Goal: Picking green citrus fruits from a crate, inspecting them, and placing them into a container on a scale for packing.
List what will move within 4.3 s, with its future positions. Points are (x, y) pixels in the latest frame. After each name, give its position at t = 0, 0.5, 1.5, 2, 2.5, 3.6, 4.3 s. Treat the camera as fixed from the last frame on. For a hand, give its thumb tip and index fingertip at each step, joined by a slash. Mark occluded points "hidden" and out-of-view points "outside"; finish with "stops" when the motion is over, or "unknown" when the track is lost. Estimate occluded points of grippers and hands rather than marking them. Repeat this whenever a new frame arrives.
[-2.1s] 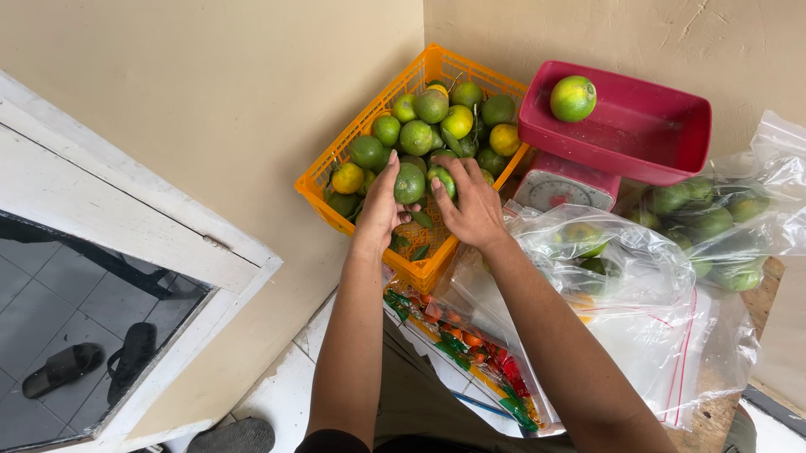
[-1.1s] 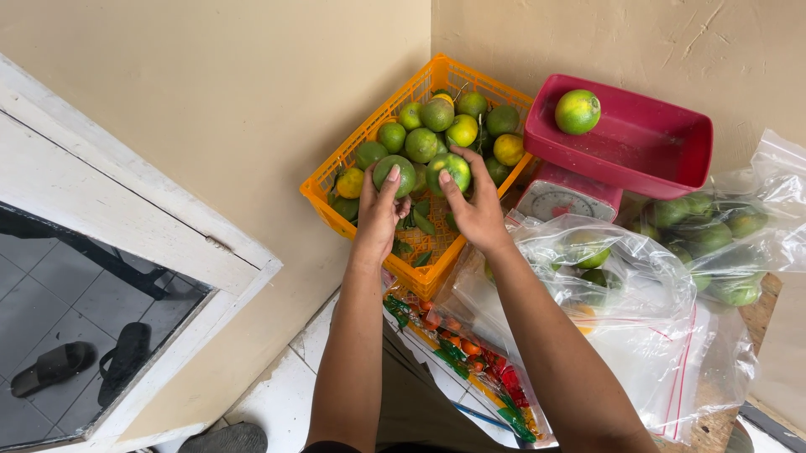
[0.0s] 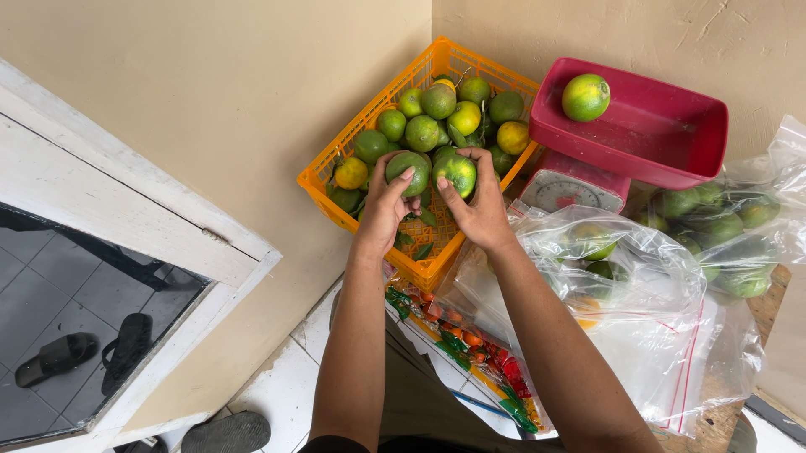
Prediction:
green citrus with yellow streaks: (455, 175) (458, 175) (461, 175) (464, 180) (464, 179) (561, 153) (601, 124)
large dark green citrus: (407, 174) (410, 173) (413, 176) (414, 178) (415, 182) (432, 192) (436, 202)
left hand: (411, 171)/(409, 153) (415, 172)/(412, 154) (426, 180)/(418, 159) (437, 186)/(423, 162) (434, 181)/(425, 165) (455, 193)/(431, 182) (452, 212)/(430, 192)
right hand: (440, 179)/(458, 154) (436, 181)/(459, 154) (462, 168)/(467, 151) (468, 167)/(466, 156) (472, 164)/(466, 154) (568, 136)/(569, 119) (611, 91)/(626, 107)

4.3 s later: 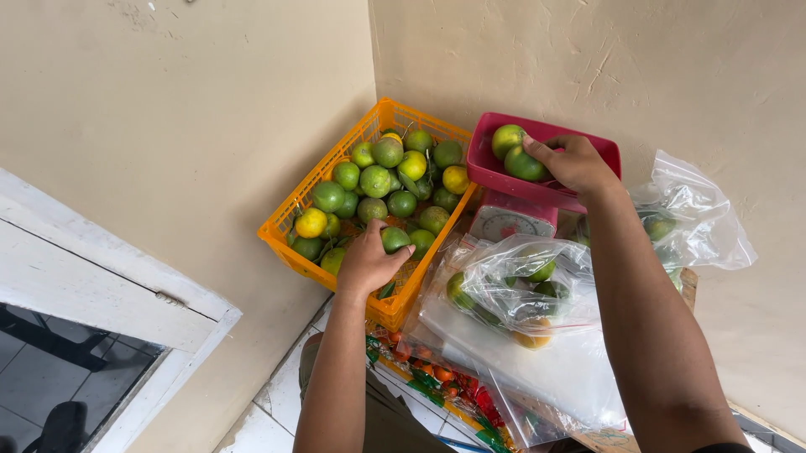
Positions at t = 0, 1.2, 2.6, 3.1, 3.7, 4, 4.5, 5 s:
green citrus with yellow streaks: (526, 162) (503, 164) (507, 162) (494, 162) (499, 162) (502, 164) (505, 164) (509, 163)
right hand: (529, 136)/(544, 148) (508, 152)/(516, 145) (518, 149)/(521, 138) (512, 147)/(511, 136) (518, 155)/(522, 141) (519, 155)/(523, 147) stops

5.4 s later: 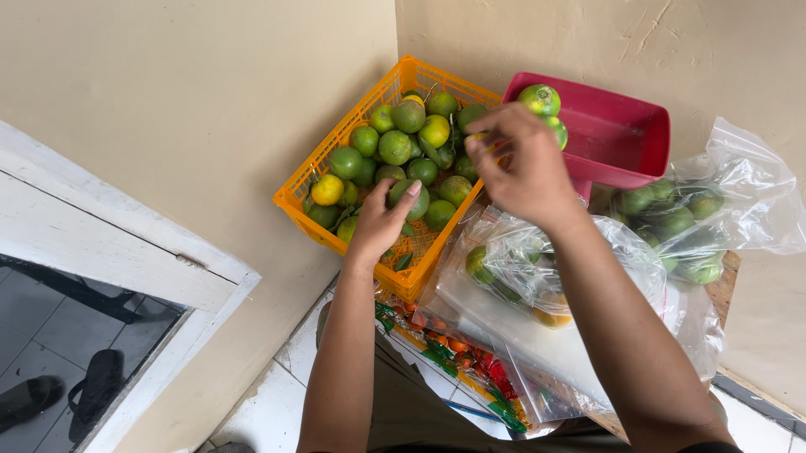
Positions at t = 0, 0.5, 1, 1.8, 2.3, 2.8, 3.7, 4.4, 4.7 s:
large dark green citrus: (408, 199) (396, 183) (409, 186) (407, 193) (407, 194) (407, 193) (406, 197) (409, 193) (453, 164)
light green citrus with stem: (349, 229) (349, 229) hidden hidden hidden (371, 229) (377, 235) (384, 233) (367, 187)
left hand: (418, 181)/(409, 183) (368, 171)/(383, 175) (359, 190)/(364, 173) (363, 218)/(353, 206) (358, 225)/(353, 210) (358, 234)/(357, 216) (367, 244)/(361, 229) (394, 253)/(381, 222) (388, 192)/(359, 175)
right hand: (475, 147)/(471, 132) (386, 192)/(392, 161) (395, 202)/(406, 171) (393, 199)/(403, 172) (392, 203)/(402, 175) (390, 203)/(400, 175) (389, 208)/(399, 178) (393, 200)/(403, 172) (451, 153)/(460, 138)

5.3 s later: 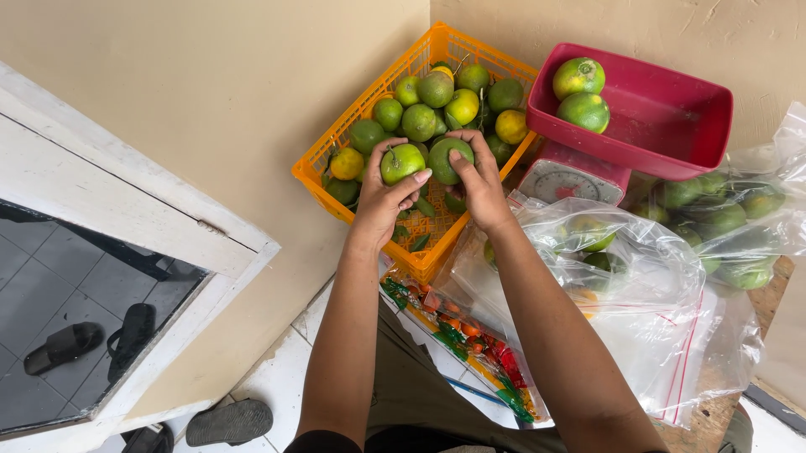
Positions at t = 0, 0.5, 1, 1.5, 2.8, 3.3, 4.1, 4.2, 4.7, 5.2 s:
left hand: (428, 174)/(408, 140) (430, 177)/(400, 138) (419, 171)/(394, 145) (424, 168)/(405, 136) (380, 154)/(391, 134) (391, 159)/(397, 127) (395, 154)/(398, 139) (400, 156)/(398, 137) (397, 154)/(403, 133) (393, 155)/(405, 138)
right hand: (458, 151)/(447, 137) (441, 156)/(442, 136) (461, 147)/(457, 134) (459, 147)/(457, 130) (455, 152)/(452, 137) (455, 154)/(446, 143) (447, 159)/(447, 143) stops

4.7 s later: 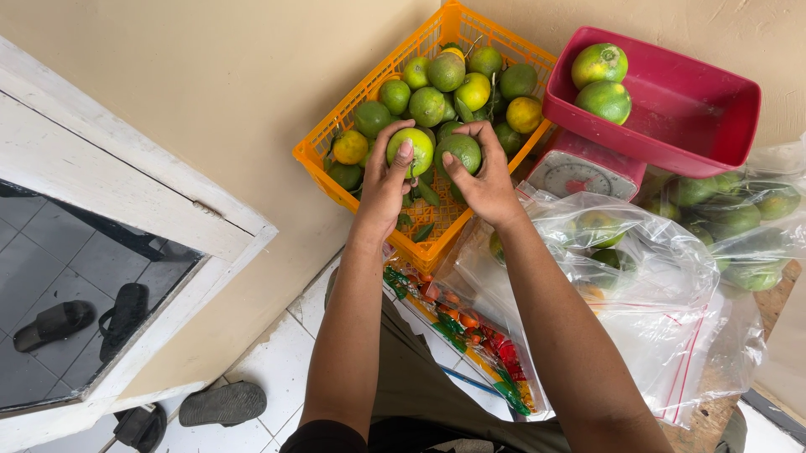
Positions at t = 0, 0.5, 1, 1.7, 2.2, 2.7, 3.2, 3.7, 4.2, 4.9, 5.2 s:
large dark green citrus: (457, 156) (459, 154) (462, 157) (461, 161) (460, 161) (457, 161) (458, 156) (527, 147) (672, 96) (643, 111) (637, 115)
light green citrus with stem: (409, 151) (412, 152) (416, 157) (416, 158) (417, 162) (411, 153) (407, 148) (426, 152) stops
left hand: (406, 138)/(412, 116) (402, 139)/(414, 122) (402, 138)/(419, 125) (390, 132)/(422, 127) (390, 133)/(426, 132) (390, 136)/(414, 122) (402, 137)/(402, 123) (438, 156)/(420, 134) stops
right hand: (450, 153)/(457, 133) (454, 148)/(459, 132) (469, 137)/(458, 136) (477, 133)/(457, 141) (488, 129)/(454, 140) (485, 130)/(453, 139) (482, 130)/(455, 132) (492, 172)/(531, 118) (650, 115)/(696, 76) (629, 127)/(648, 89) (625, 123)/(647, 97)

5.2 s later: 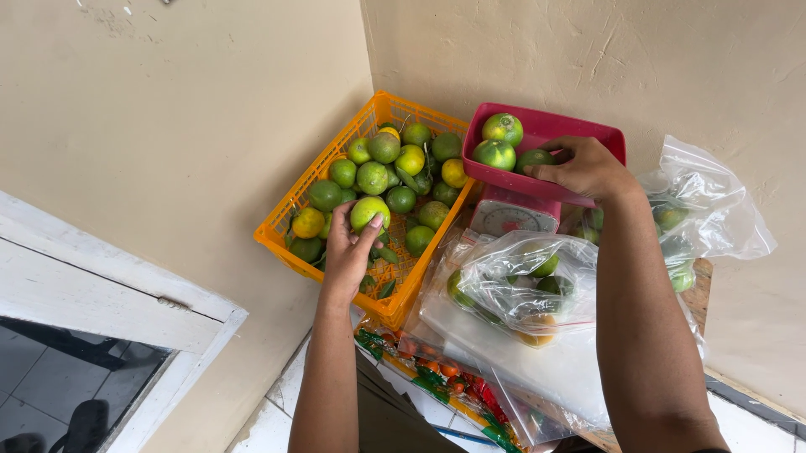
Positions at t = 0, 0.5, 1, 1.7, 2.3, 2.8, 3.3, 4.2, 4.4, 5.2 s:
light green citrus with stem: (369, 215) (368, 216) (368, 214) (322, 213) (328, 218) (351, 218) (359, 224) (346, 213) (350, 223) (348, 219)
small dark green citrus with stem: (419, 239) (419, 239) (419, 239) (403, 243) (389, 247) (389, 219) (400, 218) (400, 217) (399, 222) (396, 216)
left hand: (378, 218)/(363, 203) (377, 218)/(362, 203) (370, 216)/(366, 202) (313, 213)/(304, 202) (318, 211)/(317, 202) (346, 209)/(347, 201) (359, 212)/(366, 206) (325, 209)/(342, 198) (318, 206)/(355, 200) (324, 214)/(341, 204)
right hand: (529, 171)/(543, 148) (529, 171)/(537, 143) (547, 128)/(556, 120) (411, 253)/(395, 226) (403, 261)/(384, 237) (384, 243)/(387, 199) (392, 245)/(393, 206) (381, 225)/(399, 199) (377, 231)/(390, 205) (381, 231)/(396, 194)

